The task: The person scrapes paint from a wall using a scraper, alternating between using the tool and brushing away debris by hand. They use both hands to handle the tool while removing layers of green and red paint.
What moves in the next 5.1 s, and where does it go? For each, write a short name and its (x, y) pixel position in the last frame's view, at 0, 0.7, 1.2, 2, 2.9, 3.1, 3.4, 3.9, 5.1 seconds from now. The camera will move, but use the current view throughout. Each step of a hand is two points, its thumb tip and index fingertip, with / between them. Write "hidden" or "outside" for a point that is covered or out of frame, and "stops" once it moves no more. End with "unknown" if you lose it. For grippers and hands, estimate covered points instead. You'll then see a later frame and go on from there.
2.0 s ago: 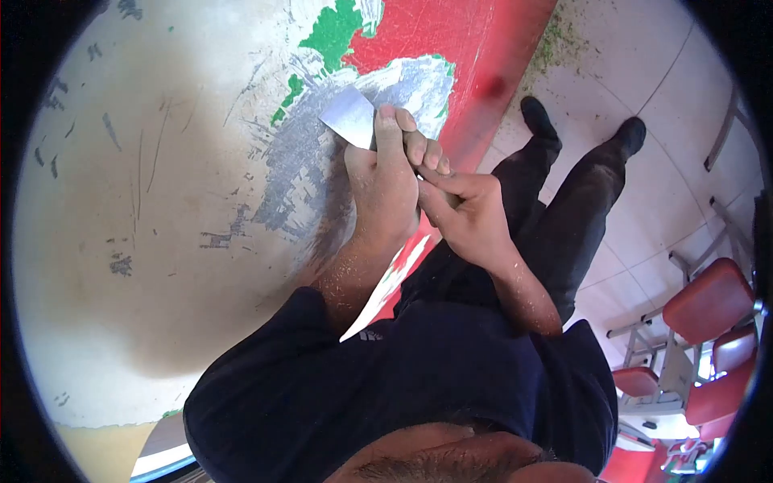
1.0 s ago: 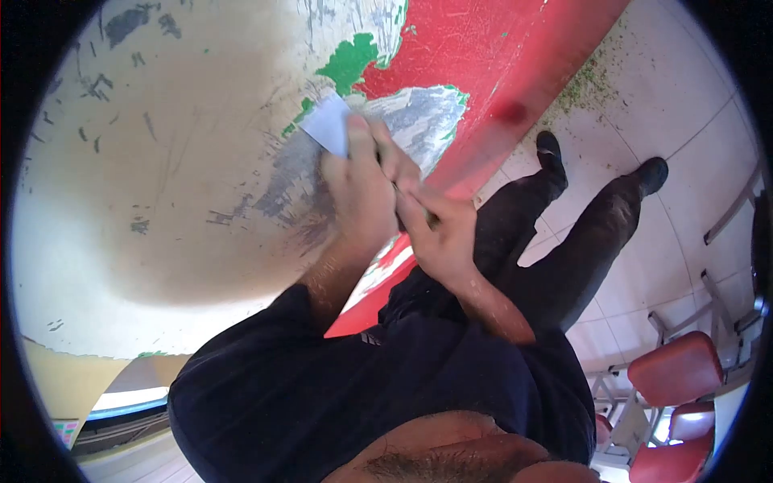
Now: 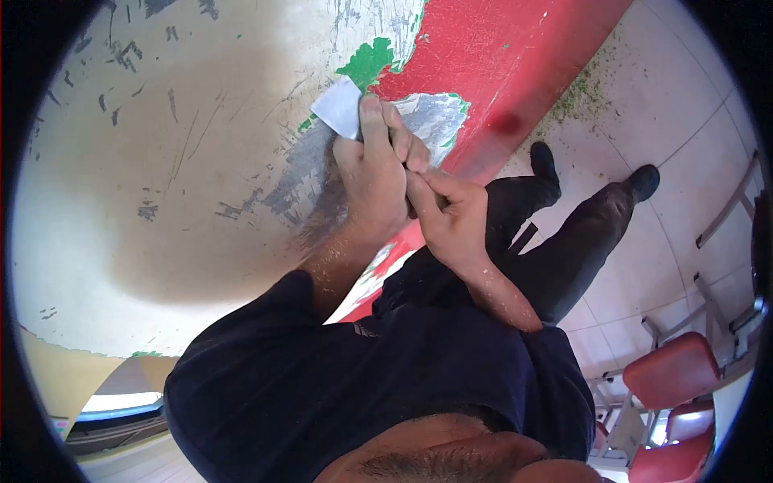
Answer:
metal scraper with pale handle: (374, 145) (388, 163) (394, 163) (401, 158) (402, 171) (401, 153) (400, 151) (405, 145) (405, 132)
left hand: (366, 97)/(393, 125) (382, 121)/(404, 152) (390, 112)/(411, 144) (400, 116)/(419, 143) (402, 120)/(421, 149) (404, 112)/(423, 136) (406, 106)/(426, 133) (413, 105)/(428, 130) (408, 105)/(424, 138)
right hand: (408, 184)/(403, 175) (412, 203)/(408, 201) (420, 191)/(418, 193) (427, 192)/(421, 201) (425, 194)/(420, 204) (428, 187)/(418, 199) (427, 184)/(426, 196) (427, 181)/(425, 187) (426, 171)/(417, 173)

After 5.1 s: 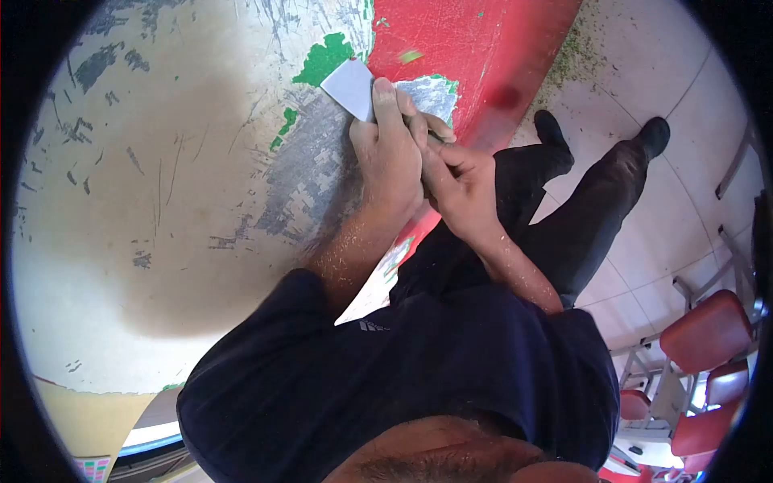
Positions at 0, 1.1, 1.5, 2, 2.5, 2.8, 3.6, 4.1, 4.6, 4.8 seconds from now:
metal scraper with pale handle: (386, 126) hidden hidden hidden hidden hidden (729, 309) (376, 158) (360, 175) (355, 180)
left hand: (382, 96)/(407, 128) (387, 149)/(387, 90) (334, 163)/(326, 110) (435, 168)/(401, 118) (463, 160)/(449, 110) (422, 141)/(418, 100) (495, 182)/(490, 149) (337, 135)/(383, 127) (330, 143)/(369, 160) (322, 138)/(361, 156)

